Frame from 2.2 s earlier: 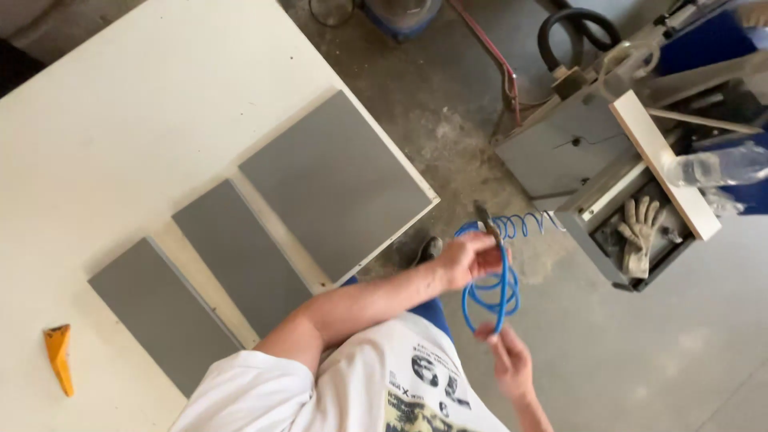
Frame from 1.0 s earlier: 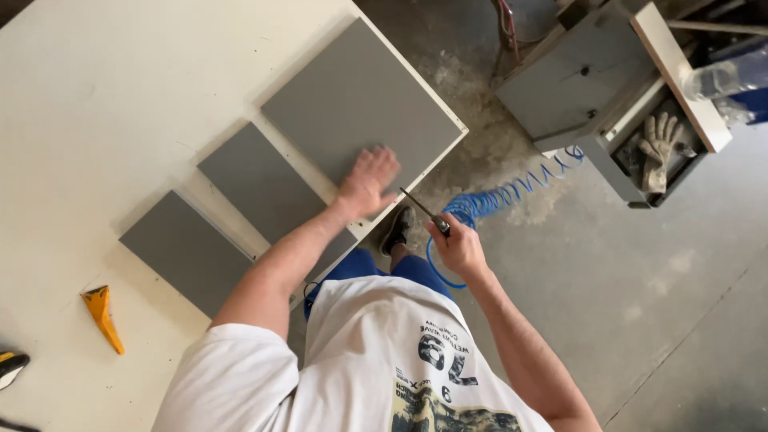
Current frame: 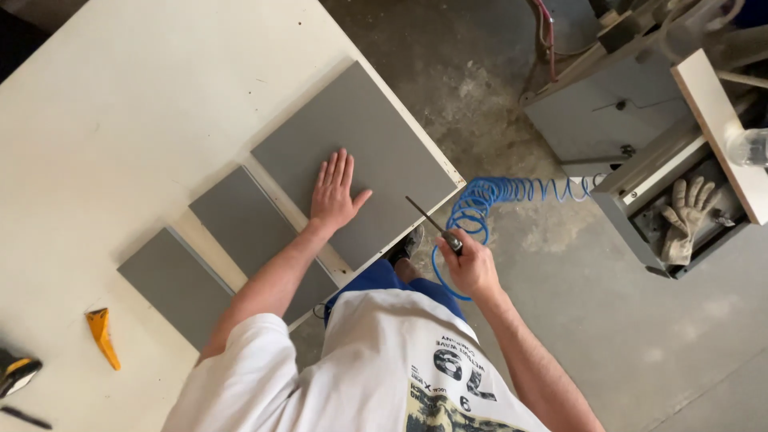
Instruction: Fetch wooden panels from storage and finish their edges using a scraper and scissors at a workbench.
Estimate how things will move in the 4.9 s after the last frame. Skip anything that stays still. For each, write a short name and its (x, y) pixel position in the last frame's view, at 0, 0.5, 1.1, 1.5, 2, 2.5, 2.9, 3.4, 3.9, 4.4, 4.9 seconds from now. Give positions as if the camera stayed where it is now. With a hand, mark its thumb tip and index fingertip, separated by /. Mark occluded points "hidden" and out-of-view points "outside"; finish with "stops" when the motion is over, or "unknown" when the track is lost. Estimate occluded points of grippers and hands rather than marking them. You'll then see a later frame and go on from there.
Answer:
air blow gun with blue coiled hose: (450, 239) (435, 251) (479, 241) (482, 243) (440, 253) (400, 289) (332, 344) (326, 358) (262, 395) (254, 385) (269, 395)
left hand: (376, 196)/(359, 160) (360, 197)/(347, 176) (435, 205)/(437, 165) (405, 125)/(385, 86) (330, 170)/(293, 147) (354, 269)/(355, 233) (281, 225)/(259, 190) (296, 254)/(277, 217) (251, 315)/(246, 273) (239, 314)/(225, 271) (256, 365)/(251, 324)
right hand: (440, 243)/(447, 240) (425, 253)/(430, 249) (466, 237)/(470, 237) (470, 242)/(474, 245) (429, 258)/(432, 252) (388, 291)/(391, 286) (322, 343)/(330, 339) (316, 356)/(324, 353) (254, 403)/(263, 392) (242, 395)/(249, 385) (260, 401)/(267, 392)

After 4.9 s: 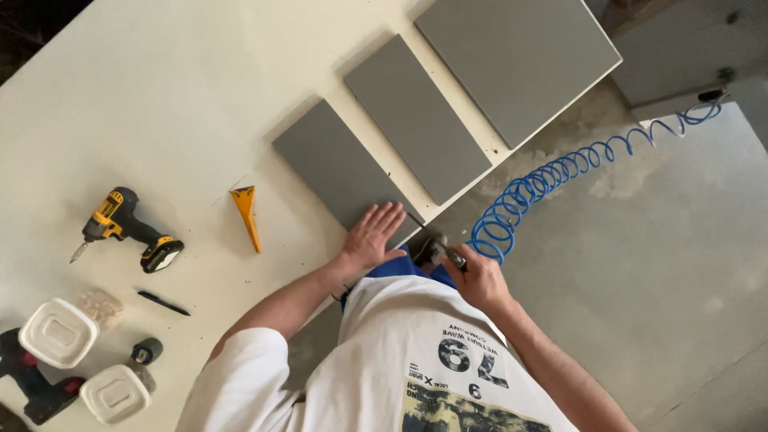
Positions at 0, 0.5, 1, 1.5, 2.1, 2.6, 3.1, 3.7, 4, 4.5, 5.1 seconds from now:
air blow gun with blue coiled hose: (454, 256) (481, 266) (419, 235) (430, 258) (402, 301) (436, 283) (491, 279) (465, 287) (457, 280) stops
narrow gray panel: (346, 175) (348, 181) (349, 184) (354, 194) (328, 220) (299, 231) (348, 182) stops
left hand: (405, 252)/(400, 209) (375, 223)/(351, 222) (378, 225)/(347, 225) (389, 222)/(359, 232) (353, 234)/(339, 237) (294, 229)/(279, 230) (341, 190)/(332, 187) (359, 207)/(348, 200) (374, 196)/(362, 160) (355, 144)/(324, 108) (337, 149)/(304, 117)
right hand: (444, 262)/(450, 254) (458, 274)/(466, 267) (403, 243)/(413, 222) (408, 260)/(419, 236) (385, 310)/(386, 298) (416, 289)/(422, 276) (481, 277)/(485, 270) (454, 288)/(460, 282) (446, 280)/(452, 277) stops

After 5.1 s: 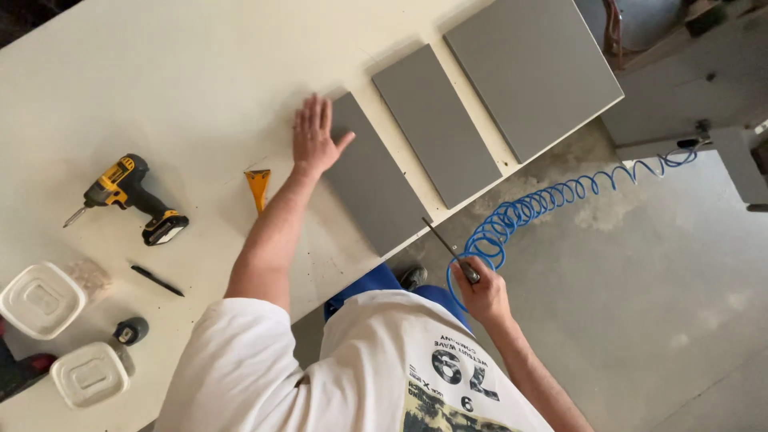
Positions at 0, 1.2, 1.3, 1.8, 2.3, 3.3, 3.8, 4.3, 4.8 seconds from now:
air blow gun with blue coiled hose: (467, 269) (501, 187) (505, 186) (514, 212) (505, 224) (552, 231) (530, 226) (540, 226) (541, 221)
narrow gray panel: (437, 126) (437, 126) (438, 125) (456, 123) (425, 132) (422, 124) (435, 123) stops
left hand: (356, 135)/(328, 99) (460, 178)/(427, 179) (459, 176)/(426, 178) (496, 134)/(455, 161) (454, 161)/(426, 150) (418, 162)/(409, 160) (476, 169)/(467, 130) (473, 143)/(464, 100) (478, 176)/(462, 138)
right hand: (452, 266)/(457, 266) (486, 189)/(495, 166) (491, 188)/(500, 165) (497, 210)/(506, 209) (481, 228)/(490, 219) (540, 230)/(546, 223) (520, 223)/(526, 222) (526, 222)/(530, 219) (525, 218)/(531, 216)

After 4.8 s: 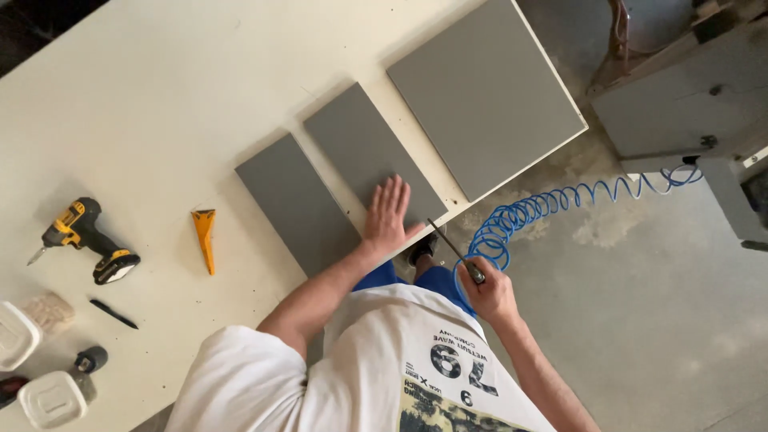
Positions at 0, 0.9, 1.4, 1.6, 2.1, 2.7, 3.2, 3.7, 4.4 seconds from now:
air blow gun with blue coiled hose: (473, 271) (547, 237) (589, 137) (580, 136) (634, 128) (626, 184) (639, 184) (641, 199) (661, 240)
large square gray panel: (486, 98) (486, 98) (479, 100) (478, 100) (494, 91) (494, 83) (475, 90) (430, 98) (477, 89)
left hand: (421, 217)/(402, 179) (452, 260)/(429, 264) (480, 180)/(451, 172) (484, 172)/(451, 171) (494, 155)/(452, 164) (583, 95)/(506, 128) (550, 127)/(482, 109) (462, 99)/(426, 99) (447, 125)/(435, 113)
right hand: (457, 268)/(463, 266) (524, 233)/(531, 222) (578, 134)/(585, 131) (570, 131)/(576, 130) (609, 123)/(618, 125) (604, 176)/(608, 171) (613, 181)/(615, 175) (622, 194)/(622, 187) (648, 229)/(643, 224)

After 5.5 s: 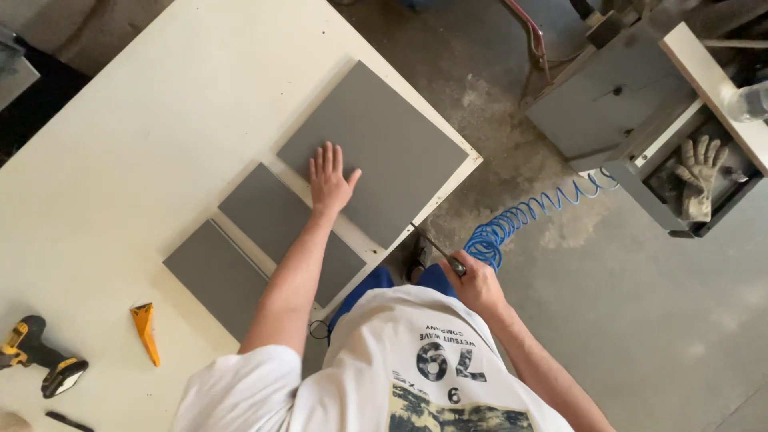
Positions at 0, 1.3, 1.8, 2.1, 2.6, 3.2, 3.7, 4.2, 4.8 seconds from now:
air blow gun with blue coiled hose: (455, 264) (464, 210) (463, 213) (467, 213) (466, 216) (482, 209) (497, 206) (482, 229) (525, 219)
large square gray panel: (372, 154) (372, 154) (372, 154) (372, 154) (372, 154) (372, 154) (369, 151) (356, 157) (362, 148)
left hand: (364, 172)/(341, 150) (370, 140)/(360, 125) (368, 140)/(360, 125) (367, 139)/(360, 124) (365, 139)/(359, 125) (404, 129)/(388, 90) (440, 132)/(423, 96) (337, 142)/(313, 117) (436, 263)/(425, 263)
right hand: (442, 264)/(450, 260) (452, 210)/(458, 209) (449, 211)/(454, 209) (452, 212)/(458, 211) (452, 215)/(457, 214) (469, 209)/(475, 209) (485, 202)/(491, 204) (468, 226)/(475, 226) (510, 222)/(516, 208)

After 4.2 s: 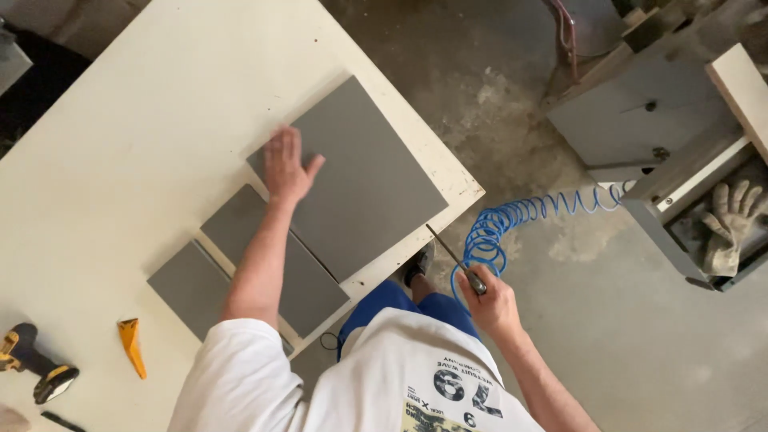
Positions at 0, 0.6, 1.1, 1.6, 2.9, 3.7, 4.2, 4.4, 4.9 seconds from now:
air blow gun with blue coiled hose: (473, 280) (522, 270) (608, 179) (617, 114) hidden hidden hidden hidden hidden
narrow gray panel: (206, 298) (206, 298) (206, 298) (206, 298) (206, 298) (206, 298) (231, 310) (218, 318) (309, 392)
left hand: (328, 164)/(303, 136) (426, 298)/(415, 296) (530, 161)/(511, 161) (619, 89)/(613, 94) (537, 152)/(527, 156) (262, 361)/(256, 360) (228, 341)/(228, 345) (196, 352)/(214, 351) (252, 423)/(262, 419)
right hand: (458, 276)/(466, 276) (506, 271)/(514, 256) (626, 167)/(630, 164) (599, 135)/(607, 137) (616, 111)/(616, 114) (294, 360)/(299, 327) (254, 319)/(279, 299) (242, 319)/(261, 313) (349, 425)/(342, 417)

